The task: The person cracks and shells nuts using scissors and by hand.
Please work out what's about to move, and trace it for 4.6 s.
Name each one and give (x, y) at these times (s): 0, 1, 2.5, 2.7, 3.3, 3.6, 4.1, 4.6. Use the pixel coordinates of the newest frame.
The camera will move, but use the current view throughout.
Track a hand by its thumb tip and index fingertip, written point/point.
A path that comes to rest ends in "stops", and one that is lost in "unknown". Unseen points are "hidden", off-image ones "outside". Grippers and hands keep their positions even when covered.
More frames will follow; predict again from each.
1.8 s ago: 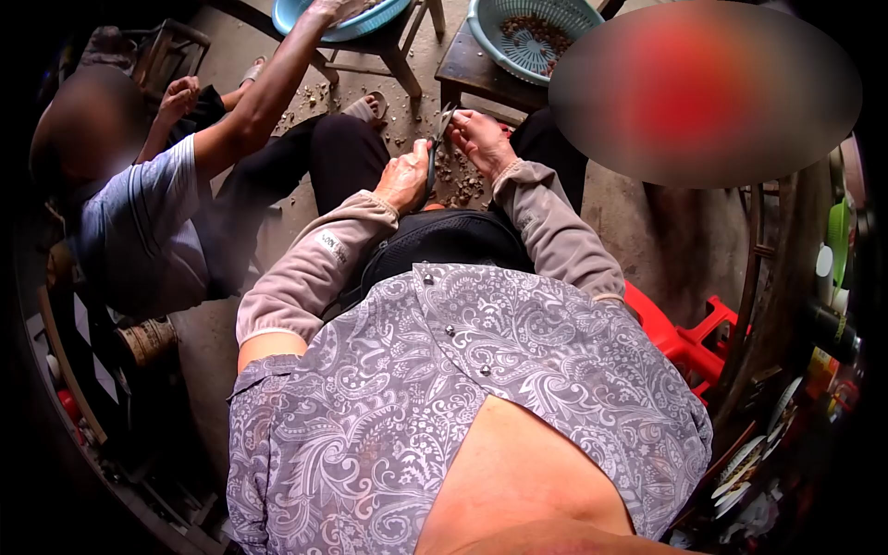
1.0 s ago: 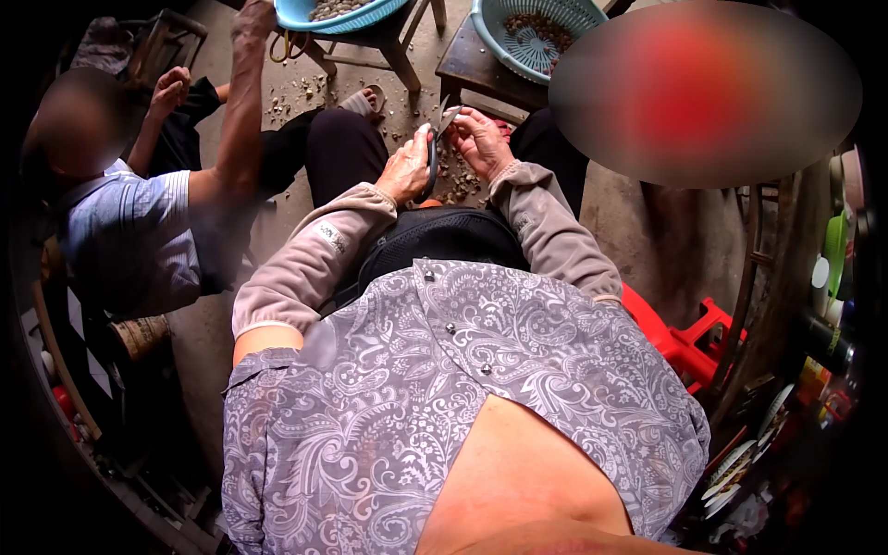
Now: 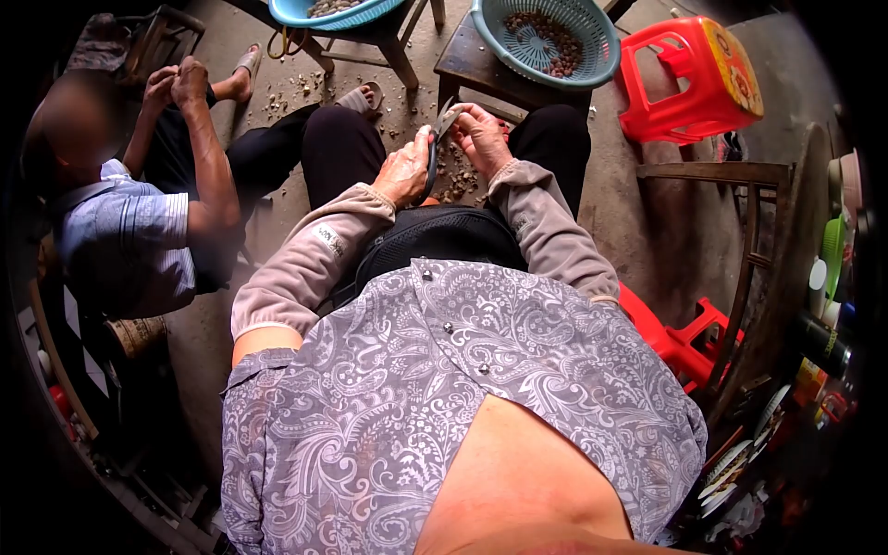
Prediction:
dark-handled scissors: (434, 146) (431, 154) (464, 43) (468, 46) (475, 50) stops
small pale nut: (452, 114) (452, 116) (478, 126) (480, 119) (450, 114) (445, 117) (434, 120) (433, 116)
left hand: (430, 164)/(424, 128) (436, 170)/(437, 162) (473, 63)/(464, 43) (505, 53)/(482, 42) (452, 112)/(450, 108) (451, 117)/(445, 111) (445, 127)/(435, 125) (435, 115)/(432, 113)
right hand: (456, 113)/(455, 110) (455, 115)/(456, 113) (478, 116)/(480, 113) (476, 119)/(477, 113) (457, 113)/(454, 109) (456, 116)/(454, 113) (436, 122)/(441, 117) (437, 114)/(441, 112)

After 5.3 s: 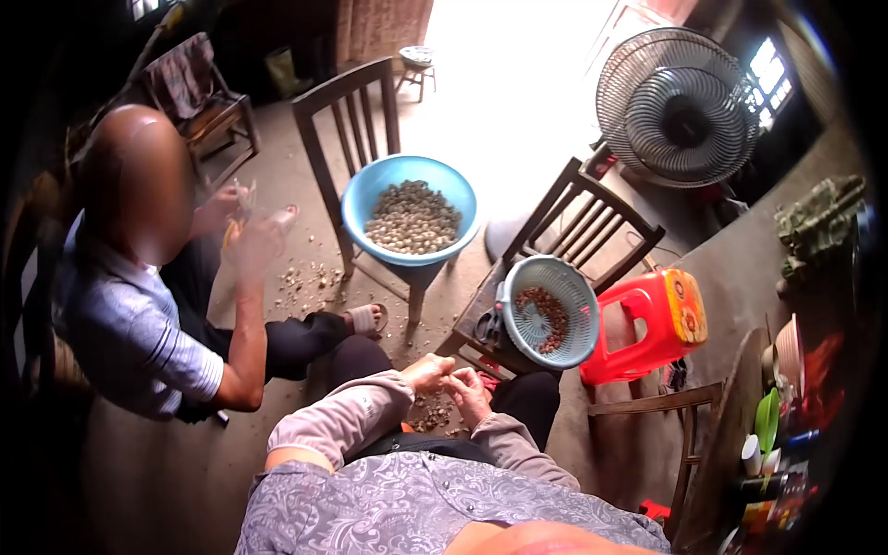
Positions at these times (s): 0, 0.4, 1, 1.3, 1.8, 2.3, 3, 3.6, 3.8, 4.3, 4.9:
left hand: (454, 378)/(445, 372) (454, 369)/(448, 368) (458, 370)/(451, 369) (462, 372)/(456, 366) (461, 378)/(454, 375) (460, 376)/(450, 373) (456, 374)/(447, 370) (457, 374)/(448, 371) (458, 373)/(450, 370) (455, 365)/(452, 369) (451, 363)/(444, 346)
right hand: (451, 377)/(455, 376) (456, 372)/(456, 370) (463, 367)/(462, 367) (466, 370)/(464, 370) (463, 372)/(457, 373) (460, 371)/(453, 372) (457, 373)/(457, 371) (460, 372)/(457, 373) stops

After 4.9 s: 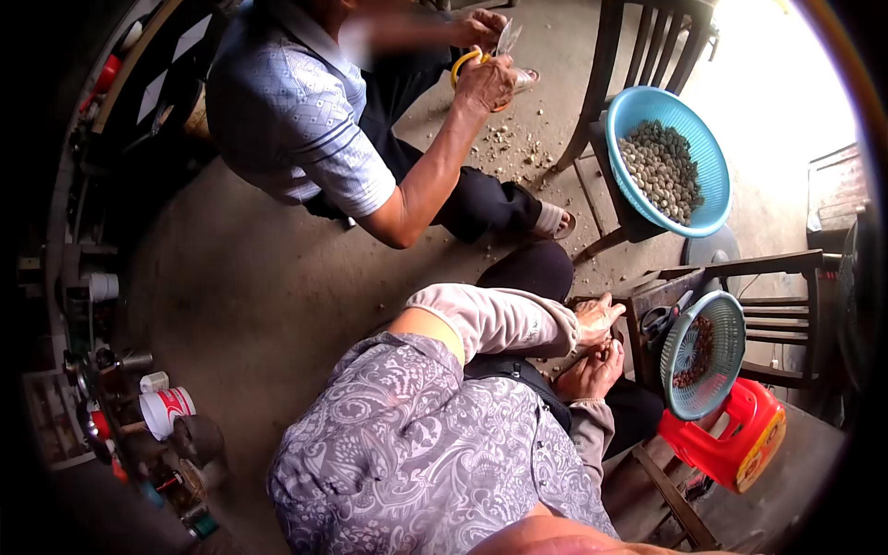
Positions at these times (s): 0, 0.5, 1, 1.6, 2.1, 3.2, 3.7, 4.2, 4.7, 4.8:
dark-handled scissors: (662, 318) (662, 318) (662, 318) (662, 318) (662, 318) (662, 318) (662, 313) (636, 323) (591, 354) (591, 353)
small pale nut: (610, 337) (612, 336) (609, 335) (619, 346) (616, 353) (605, 360) (605, 353) (624, 367) (619, 357) (619, 357)
left hand: (611, 332)/(617, 311) (616, 327)/(606, 349) (614, 332)/(611, 346) (604, 319)/(603, 325) (606, 312)/(605, 318) (656, 320)/(661, 313) (651, 339)/(674, 298) (637, 336)/(632, 317) (575, 354)/(599, 339) (575, 352)/(598, 337)
right hand: (615, 344)/(614, 342) (610, 338)/(608, 346) (608, 338)/(608, 341) (620, 345)/(619, 351) (618, 351)/(618, 357) (605, 359)/(603, 356) (602, 353)/(599, 349) (626, 367)/(630, 363) (618, 360)/(625, 355) (617, 359)/(623, 355)

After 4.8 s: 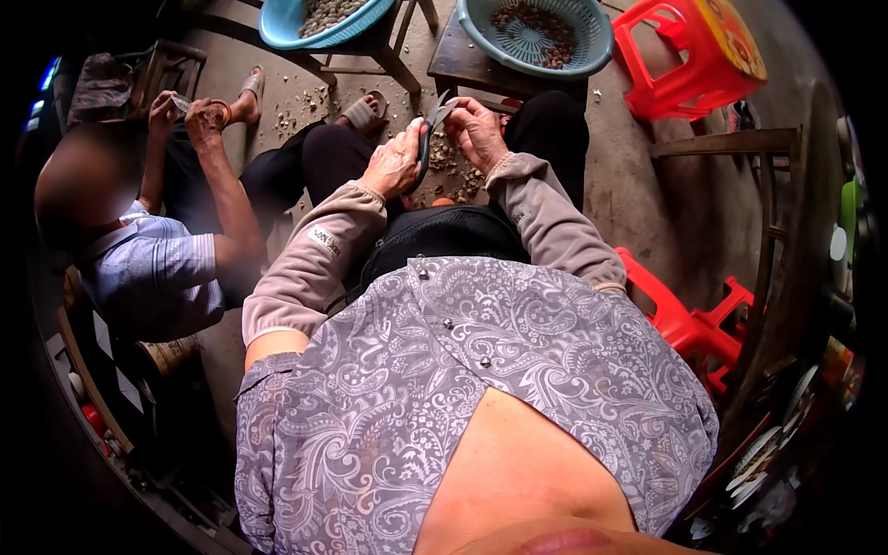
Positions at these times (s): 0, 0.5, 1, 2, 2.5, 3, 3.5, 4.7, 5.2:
dark-handled scissors: (427, 136) (426, 141) (407, 149) (425, 156) (412, 153) (417, 146) (441, 59) (459, 46) (459, 46)
small pale nut: (450, 108) (446, 110) (439, 114) (431, 124) (427, 118) (429, 115) hidden (431, 124) (434, 136)
left hand: (418, 151)/(417, 122) (415, 158)/(416, 130) (420, 160)/(419, 148) (426, 165)/(416, 155) (422, 161)/(429, 160) (423, 163)/(415, 125) (442, 70)/(427, 54) (430, 124)/(428, 129) (437, 139)/(430, 152)
right hand: (451, 112)/(450, 104) (450, 113)/(451, 108) (445, 113)/(444, 109) (435, 122)/(432, 117) (435, 116)/(431, 112) (441, 112)/(435, 108) (471, 115)/(468, 111) (436, 124)/(438, 121) (440, 142)/(440, 137)

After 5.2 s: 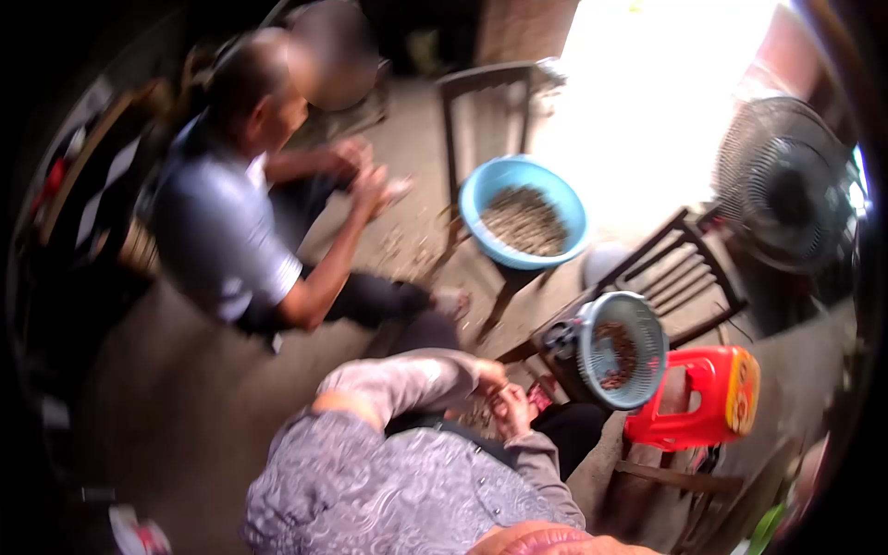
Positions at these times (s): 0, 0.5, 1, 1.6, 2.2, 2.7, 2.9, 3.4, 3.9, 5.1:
small pale nut: (502, 386) (503, 389) (507, 383) (515, 379) (515, 379) (512, 382) (514, 379) (515, 386) stops
left hand: (503, 391)/(491, 394) (507, 386)/(494, 385) (505, 387)/(500, 376) (516, 380)/(504, 380) (514, 380)/(512, 380) (516, 383)/(510, 377) (515, 380)/(508, 377) (505, 376)/(513, 377) (512, 382)/(519, 385) (517, 374)/(519, 374)
right hand: (502, 393)/(505, 389) (500, 389)/(501, 386) (502, 385)/(503, 384) (516, 380)/(514, 379) (520, 379)/(519, 378) (514, 383)/(511, 381) (516, 381)/(512, 378) (531, 382)/(527, 381) (517, 390)/(520, 385) (529, 385)/(529, 382)

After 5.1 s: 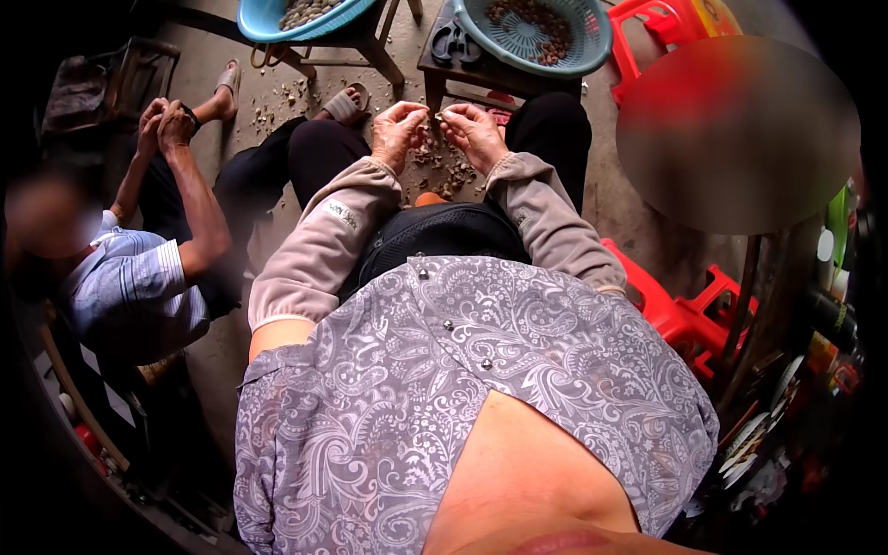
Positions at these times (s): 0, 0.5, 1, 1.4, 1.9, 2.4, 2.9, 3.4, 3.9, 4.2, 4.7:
left hand: (423, 111)/(427, 110) (486, 6)/(481, 0) (440, 112)/(434, 115) (430, 115)/(430, 117) (430, 107)/(426, 109) (432, 112)/(426, 115) (416, 110)/(421, 109) (437, 114)/(439, 112) (434, 111)/(438, 115) (426, 107)/(430, 110) (431, 111)/(440, 110)

